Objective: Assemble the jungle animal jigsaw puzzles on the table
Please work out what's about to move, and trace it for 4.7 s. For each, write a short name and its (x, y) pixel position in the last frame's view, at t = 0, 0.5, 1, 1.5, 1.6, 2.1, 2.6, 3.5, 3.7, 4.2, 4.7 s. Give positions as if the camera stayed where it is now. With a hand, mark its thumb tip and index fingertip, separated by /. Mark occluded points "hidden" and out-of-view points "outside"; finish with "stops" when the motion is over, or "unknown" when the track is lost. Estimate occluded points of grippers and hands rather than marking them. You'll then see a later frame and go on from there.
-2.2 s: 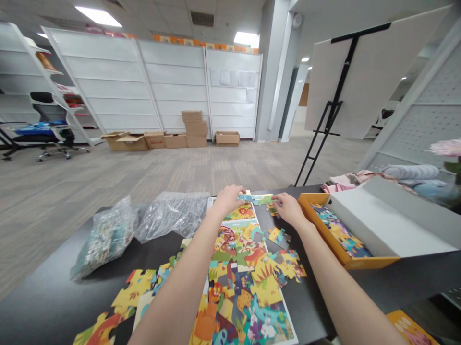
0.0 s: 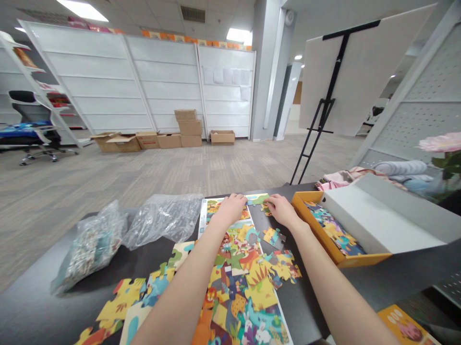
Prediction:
left hand: (239, 205)/(247, 203) (243, 207)/(249, 204) (240, 205)/(246, 199) (236, 204)/(241, 201) (236, 204)/(241, 201) (232, 190)/(240, 183) (216, 250)/(217, 237) (217, 276)/(208, 246) (211, 277)/(201, 249) (206, 278)/(194, 248) (205, 279)/(194, 250)
right hand: (269, 204)/(264, 203) (268, 203)/(263, 204) (269, 203)/(263, 204) (269, 203)/(265, 204) (270, 203)/(265, 204) (271, 203)/(266, 203) (265, 203)/(262, 201) (242, 223)/(240, 227) (238, 226)/(235, 227) (238, 221)/(235, 221) (269, 204)/(262, 203)

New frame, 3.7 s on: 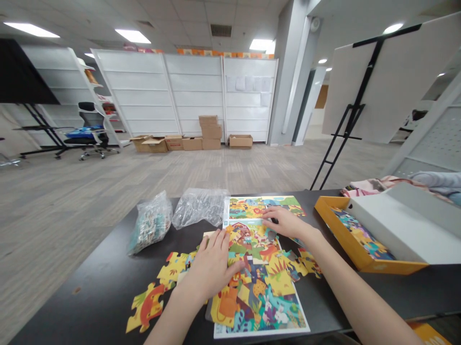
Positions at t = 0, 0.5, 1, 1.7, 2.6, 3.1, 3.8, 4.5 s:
yellow, teal and gray puzzle piece: (297, 235) (297, 235) (297, 235) (297, 235) (268, 228) (265, 230) (250, 226) (251, 246)
left hand: (243, 260)/(232, 237) (238, 260)/(225, 236) (237, 260)/(225, 237) (237, 258)/(225, 235) (223, 241)/(223, 236) (223, 240)/(223, 234) (243, 238)/(242, 222) (247, 258)/(247, 235)
right hand: (264, 221)/(261, 222) (264, 217)/(260, 217) (291, 206)/(284, 205) (291, 205)/(285, 204) (263, 235)/(265, 228) (266, 226)/(266, 223) (258, 229)/(261, 228) (261, 250)/(262, 244)

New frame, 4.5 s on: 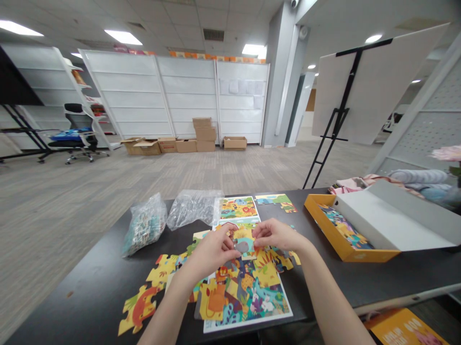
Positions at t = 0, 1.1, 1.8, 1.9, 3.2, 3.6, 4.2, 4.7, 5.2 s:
yellow, teal and gray puzzle piece: (244, 242) (241, 238) (241, 230) (252, 219) (264, 225) stops
cream puzzle piece with teal and red shapes: hidden hidden hidden hidden (180, 291) (180, 291) (176, 291) (168, 277) (161, 270)
left hand: (240, 254)/(240, 233) (236, 254)/(237, 229) (235, 246)/(237, 221) (228, 239)/(228, 216) (217, 243)/(217, 238) (194, 247)/(196, 248) (170, 302)/(177, 272) (165, 284)/(165, 268) (164, 265)/(164, 254)
right hand: (253, 246)/(255, 240) (250, 240)/(252, 237) (244, 229)/(245, 226) (256, 220)/(257, 214) (279, 272)/(267, 246) (270, 262)/(261, 239) (253, 256)/(249, 238) (247, 253)/(247, 244) (247, 253)/(248, 248)

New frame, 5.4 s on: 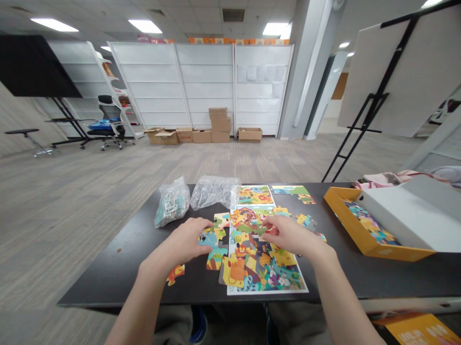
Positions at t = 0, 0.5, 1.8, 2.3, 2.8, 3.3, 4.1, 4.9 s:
light blue puzzle piece with yellow edge: (209, 240) (208, 237) (265, 216) (266, 214) (265, 216) (265, 216) (279, 190) (282, 195)
left hand: (209, 244)/(213, 227) (207, 246)/(212, 228) (266, 223)/(257, 216) (266, 217)/(258, 212) (264, 219)/(257, 218) (256, 221)/(256, 216) (257, 216)/(255, 214) (250, 219)/(252, 217)
right hand: (264, 234)/(264, 231) (268, 232)/(267, 229) (268, 214)/(268, 215) (277, 211)/(274, 217) (272, 219)/(275, 220) (271, 218)/(274, 215) (283, 191)/(284, 190) (287, 199)/(285, 197)

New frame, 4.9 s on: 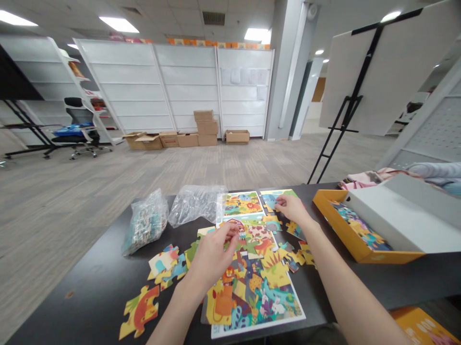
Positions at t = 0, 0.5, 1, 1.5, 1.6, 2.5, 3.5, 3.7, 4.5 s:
left hand: (237, 236)/(240, 233) (234, 238)/(237, 236) (236, 239)/(239, 237) (236, 239)/(240, 238) (236, 240)/(240, 239) (236, 240)/(239, 242) (196, 226)/(195, 225) (200, 229)/(199, 229) (217, 228)/(217, 229)
right hand: (277, 206)/(275, 203) (270, 209)/(274, 205) (271, 208)/(274, 204) (268, 207)/(272, 201) (268, 207)/(271, 200) (268, 207)/(270, 201) (283, 227)/(283, 227) (286, 235)/(283, 231) (303, 216)/(298, 217)

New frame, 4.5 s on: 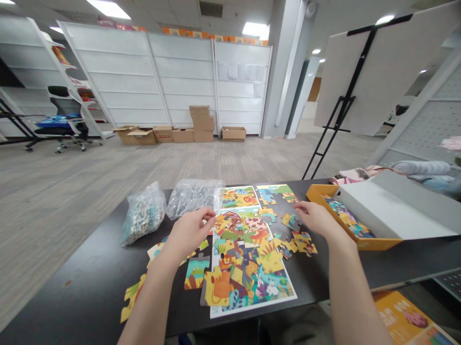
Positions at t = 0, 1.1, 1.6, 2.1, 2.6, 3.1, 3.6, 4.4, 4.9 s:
cream puzzle piece with teal and red shapes: (156, 251) (156, 251) (162, 250) (167, 244) (171, 224) (228, 236) (227, 243) stops
blue elephant-face puzzle piece: (176, 255) (176, 255) (176, 255) (176, 255) (176, 255) (176, 255) (178, 247) (175, 249) (203, 222)
yellow puzzle piece with small brown marks: (163, 265) (163, 265) (165, 263) (167, 262) (180, 246) (230, 261) stops
teal and yellow patterned puzzle piece: (292, 221) (290, 216) (275, 214) (278, 219) (282, 222) (284, 225) stops
left hand: (215, 219)/(215, 220) (152, 215)/(150, 210) (166, 263)/(168, 240) (173, 250)/(167, 240) (182, 230)/(179, 224) (230, 242)/(225, 231) (185, 249)/(184, 233) (173, 254)/(173, 242) (207, 222)/(200, 219)
right hand: (297, 209)/(292, 209) (291, 220)/(292, 211) (280, 209)/(280, 208) (281, 214)/(281, 212) (287, 219)/(287, 220) (289, 223)/(290, 223) (290, 223)/(290, 223) (288, 220)/(290, 221) (283, 207)/(283, 210)

